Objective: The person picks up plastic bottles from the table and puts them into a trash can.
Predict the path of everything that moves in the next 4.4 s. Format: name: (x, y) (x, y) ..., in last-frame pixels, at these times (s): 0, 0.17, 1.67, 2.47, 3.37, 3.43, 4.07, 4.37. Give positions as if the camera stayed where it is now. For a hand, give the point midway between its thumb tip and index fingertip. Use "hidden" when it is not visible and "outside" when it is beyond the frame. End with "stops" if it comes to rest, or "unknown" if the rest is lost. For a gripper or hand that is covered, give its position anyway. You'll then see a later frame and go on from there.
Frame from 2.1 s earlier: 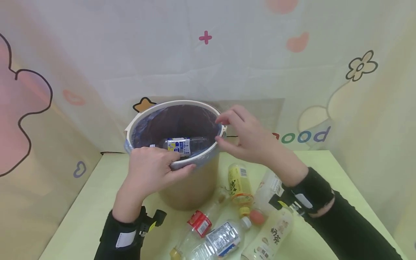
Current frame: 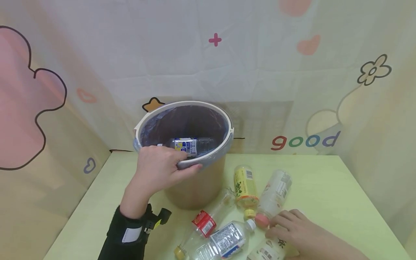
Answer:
cream milk tea bottle: (278, 243) (278, 244) (271, 244) (283, 215) (278, 134) (274, 127) (215, 97) (181, 102)
right hand: (270, 242) (270, 244) (265, 241) (280, 214) (280, 142) (275, 135) (221, 102) (191, 108)

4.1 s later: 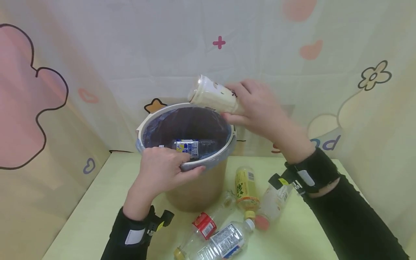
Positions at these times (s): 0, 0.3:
cream milk tea bottle: (221, 99) (186, 104)
right hand: (225, 104) (195, 110)

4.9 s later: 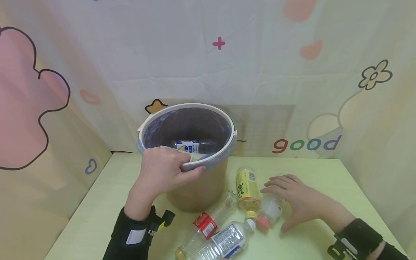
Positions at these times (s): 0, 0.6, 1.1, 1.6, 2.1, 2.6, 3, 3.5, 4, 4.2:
bottle with pink cap: (274, 201) (279, 207) (286, 212) (288, 215) (288, 216) (288, 209) (285, 189) (274, 149) (241, 115) (221, 106)
right hand: (270, 205) (270, 208) (275, 212) (277, 214) (277, 214) (277, 206) (275, 186) (267, 148) (236, 115) (218, 107)

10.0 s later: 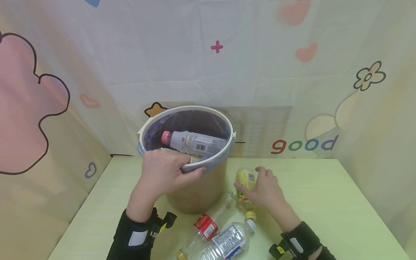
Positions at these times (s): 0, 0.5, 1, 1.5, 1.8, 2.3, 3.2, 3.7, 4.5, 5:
yellow-label bottle with yellow cap: (246, 191) (246, 191) (252, 188) (252, 188) (253, 188) (258, 189) (278, 144) (251, 114) (192, 112) (190, 120)
right hand: (247, 173) (247, 176) (251, 178) (251, 178) (252, 178) (256, 178) (274, 133) (250, 105) (193, 109) (191, 118)

